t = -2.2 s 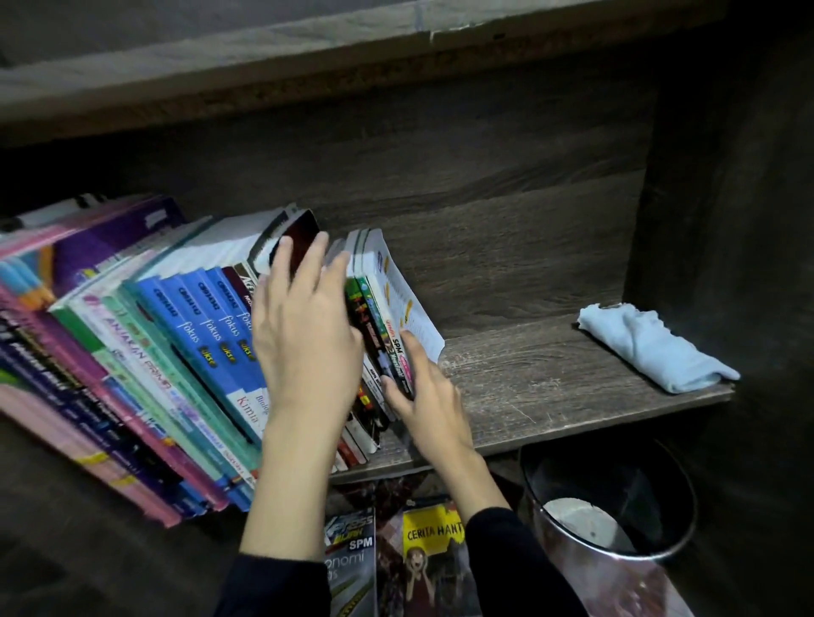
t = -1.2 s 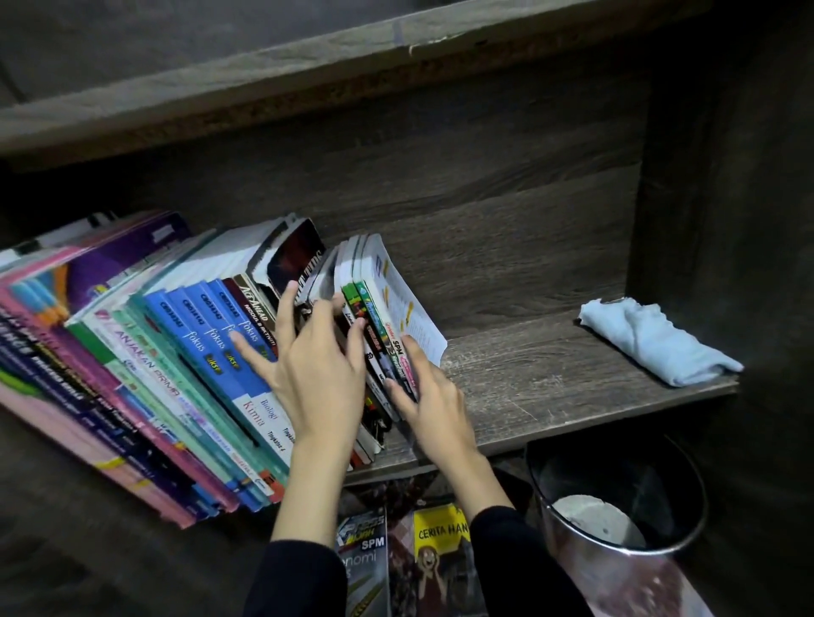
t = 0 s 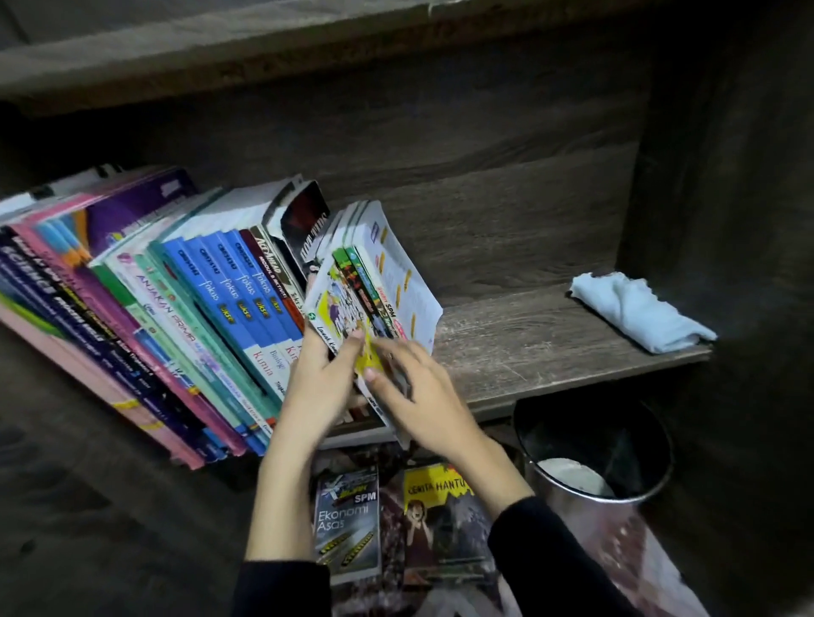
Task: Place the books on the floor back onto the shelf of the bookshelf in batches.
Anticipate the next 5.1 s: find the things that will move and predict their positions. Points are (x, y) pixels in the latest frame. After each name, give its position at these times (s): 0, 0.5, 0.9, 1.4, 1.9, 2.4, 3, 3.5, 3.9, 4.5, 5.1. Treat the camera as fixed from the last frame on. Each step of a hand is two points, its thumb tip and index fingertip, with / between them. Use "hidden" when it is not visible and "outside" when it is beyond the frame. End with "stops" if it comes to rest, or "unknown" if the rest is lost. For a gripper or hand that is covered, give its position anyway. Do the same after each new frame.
yellow cartoon comic book: (352, 333) (397, 296) (410, 269) (397, 277) stops
pale illustrated comic book with white spine: hidden hidden hidden hidden hidden hidden (351, 291) (355, 319) (353, 341) (350, 355) (417, 297)
left hand: (358, 326)/(338, 297) (394, 314)/(387, 265) (412, 275)/(393, 204) (388, 282)/(353, 224) (344, 285)/(336, 229) (332, 279)/(345, 211) (348, 284)/(334, 268) (321, 283)/(307, 252) (344, 322)/(301, 268) (353, 334)/(329, 286) (430, 289)/(403, 238)
right hand: (362, 371)/(370, 334) (397, 395)/(427, 309) (410, 351)/(421, 301) (407, 341)/(401, 307) (379, 344)/(404, 292) (379, 341)/(402, 292) (382, 343)/(406, 293) (382, 344)/(404, 297) (380, 348)/(402, 299) (389, 439)/(373, 355) (446, 391)/(439, 317)

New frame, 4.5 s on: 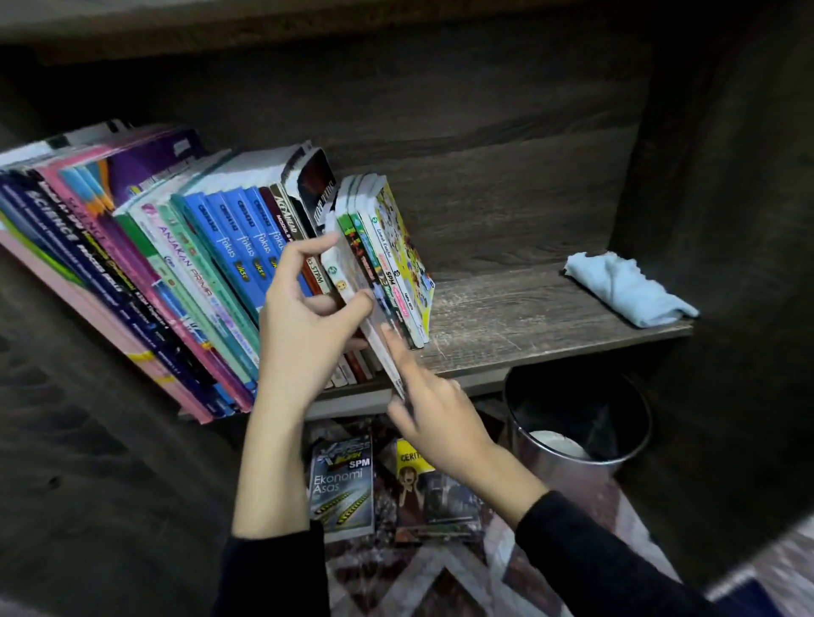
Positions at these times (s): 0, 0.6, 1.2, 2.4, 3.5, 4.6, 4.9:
pale illustrated comic book with white spine: (362, 312) (423, 263) (402, 243) stops
green book with red title: hidden hidden (369, 272) (369, 272) (369, 272) (344, 250) (351, 273)
left hand: (368, 290)/(350, 241) (439, 253)/(416, 203) (393, 262)/(343, 207) (342, 224)/(345, 192) (340, 238)/(333, 225) (364, 254)/(338, 249) (341, 248)/(333, 239)
right hand: (394, 395)/(383, 315) (447, 354)/(444, 283) (409, 324)/(401, 265) (385, 341)/(412, 283) (383, 339)/(408, 283) (385, 304)/(400, 260) (387, 306)/(402, 262)

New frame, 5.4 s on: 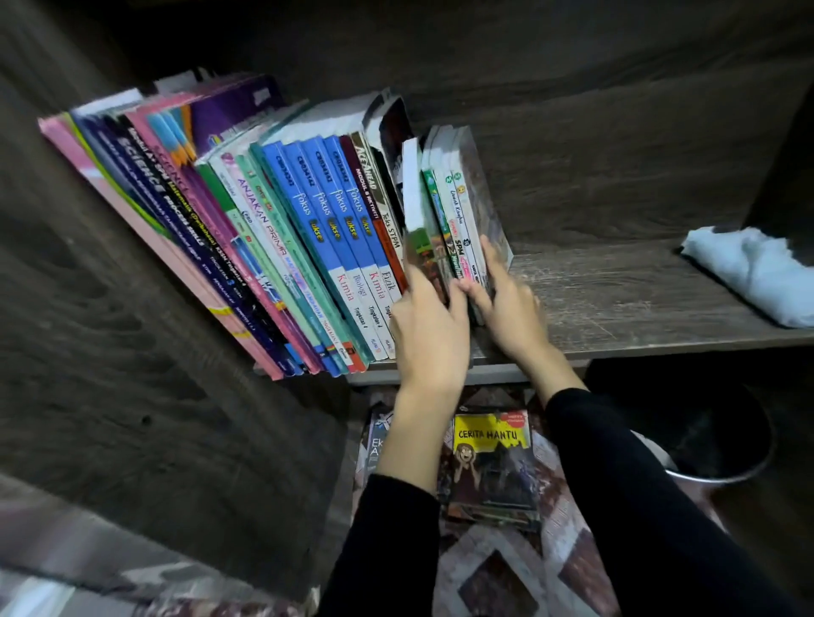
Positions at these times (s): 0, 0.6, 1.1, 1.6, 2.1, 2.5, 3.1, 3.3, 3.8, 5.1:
green book with red title: (426, 242) (336, 287) (280, 282) (410, 227) (432, 241) (435, 241) (423, 246) (425, 231) stops
left hand: (448, 269)/(406, 247) (349, 287)/(329, 279) (320, 272)/(286, 253) (425, 251)/(376, 172) (441, 254)/(408, 209) (463, 266)/(419, 221) (450, 289)/(413, 254) (446, 284)/(417, 245) (439, 270)/(422, 234) (403, 224)/(414, 177)
right hand: (463, 278)/(484, 232) (457, 278)/(482, 209) (413, 206)/(421, 164) (457, 201)/(461, 161) (437, 203)/(431, 163) (429, 199)/(426, 155) (476, 318)/(483, 266) (478, 319)/(487, 272) (475, 323)/(487, 271) (461, 309)/(491, 261)

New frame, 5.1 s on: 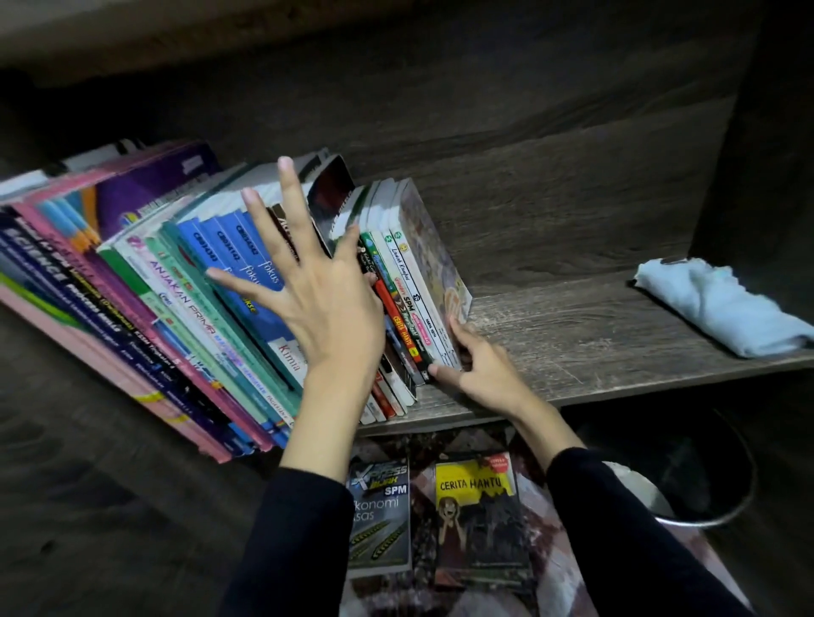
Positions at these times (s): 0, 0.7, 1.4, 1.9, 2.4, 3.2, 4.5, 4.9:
yellow cartoon comic book: (420, 303) (420, 303) (420, 303) (420, 303) (430, 288) (456, 254) (495, 260) (441, 275)
pale illustrated comic book with white spine: (435, 263) (435, 263) (435, 263) (435, 263) (441, 277) (475, 255) (517, 255) (449, 266)
red and black Cerita Hantu book: (396, 318) (385, 304) (358, 365) (308, 374) (355, 306) (401, 263) (413, 273) (421, 284)
left hand: (349, 285)/(356, 237) (374, 281)/(362, 273) (355, 345)/(300, 302) (309, 338)/(282, 335) (350, 301)/(312, 294) (372, 234)/(320, 215) (406, 255)/(373, 240) (441, 281)/(410, 275)
right hand: (422, 363)/(450, 309) (425, 346)/(449, 311) (431, 344)/(449, 311) (429, 344)/(445, 307) (448, 346)/(458, 298) (468, 342)/(484, 304) (474, 340)/(498, 310) (459, 342)/(465, 297)

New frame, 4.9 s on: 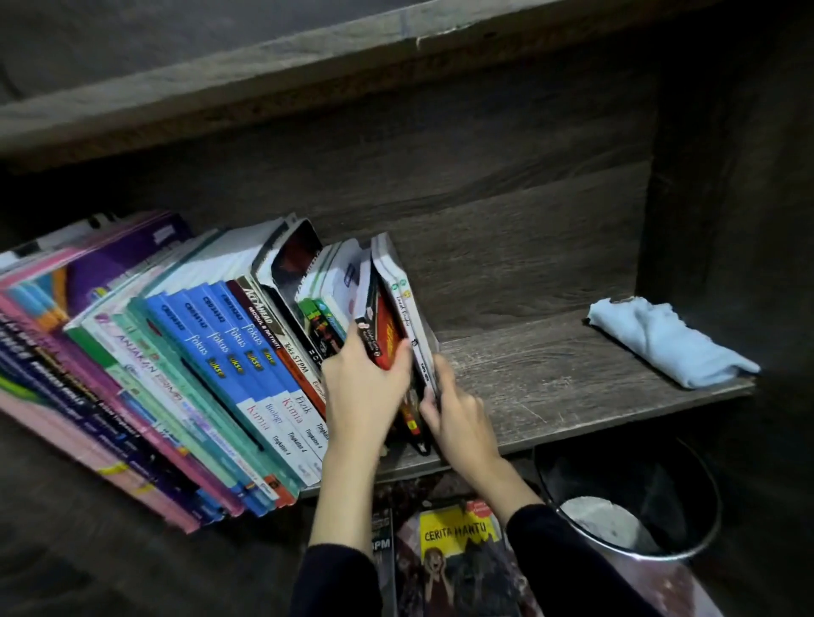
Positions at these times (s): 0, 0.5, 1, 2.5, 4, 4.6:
yellow cartoon comic book: (407, 324) (388, 357) stops
red and black Cerita Hantu book: (385, 337) (375, 362) stops
stack of comics with yellow Cerita Hantu cover: (464, 562) (464, 562) (464, 562) (464, 562) (468, 569) (450, 572)
left hand: (403, 334)/(374, 329) (381, 377)/(371, 364) (386, 395)/(374, 363) (434, 486)/(429, 478) (459, 577)/(453, 601) (429, 568)/(428, 583)
right hand: (427, 389)/(430, 345) (417, 390)/(417, 343) (415, 400)/(421, 355) (482, 486)/(489, 484) (493, 577)/(510, 600) (472, 573)/(463, 580)

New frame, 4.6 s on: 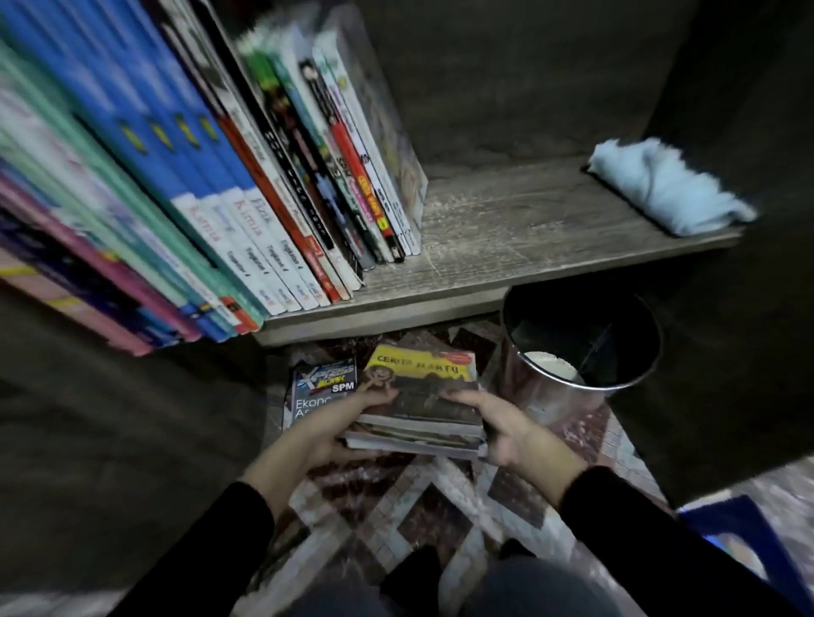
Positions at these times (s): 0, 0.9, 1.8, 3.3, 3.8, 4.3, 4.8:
stack of comics with yellow Cerita Hantu cover: (417, 398) (621, 277) (562, 242) (604, 275) stops
blue-purple paperback book: hidden hidden hidden (599, 203) (586, 212) (575, 126) (383, 105)
left hand: (398, 394)/(396, 406) (565, 283)/(553, 310) (536, 247)/(547, 272) (568, 243)/(560, 234) (533, 250)/(530, 252) (471, 193)/(456, 175) (391, 55)/outside
right hand: (438, 399)/(428, 405) (634, 267)/(618, 264) (574, 321)/(585, 251) (623, 223)/(743, 231) (620, 219)/(674, 223) (599, 172)/(607, 139) (422, 232)/(410, 165)

